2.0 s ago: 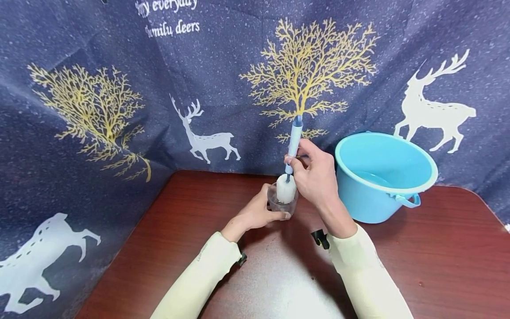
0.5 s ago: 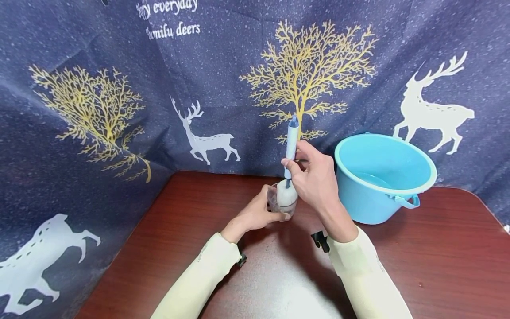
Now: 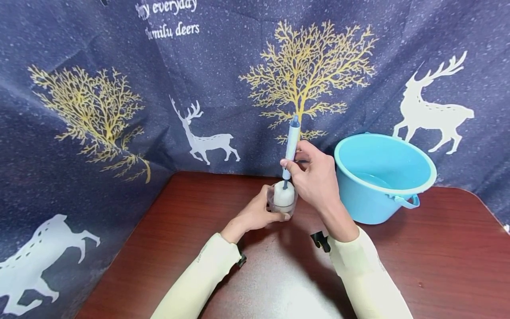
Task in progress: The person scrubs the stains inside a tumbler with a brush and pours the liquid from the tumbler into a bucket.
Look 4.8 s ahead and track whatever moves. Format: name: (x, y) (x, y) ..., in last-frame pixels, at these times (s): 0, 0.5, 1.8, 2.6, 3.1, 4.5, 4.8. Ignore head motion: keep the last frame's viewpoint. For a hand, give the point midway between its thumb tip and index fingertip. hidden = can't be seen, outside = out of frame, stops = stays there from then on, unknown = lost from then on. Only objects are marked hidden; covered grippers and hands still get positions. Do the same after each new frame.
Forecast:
right hand: (284, 157) (284, 157) (285, 160) (285, 166) (285, 170) (284, 169) (286, 162)

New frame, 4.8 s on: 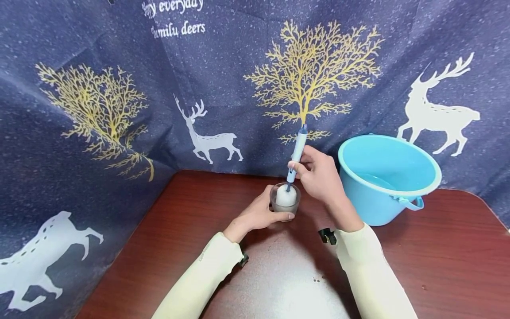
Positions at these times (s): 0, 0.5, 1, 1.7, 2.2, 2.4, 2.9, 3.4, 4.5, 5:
right hand: (290, 162) (297, 152) (296, 154) (294, 157) stops

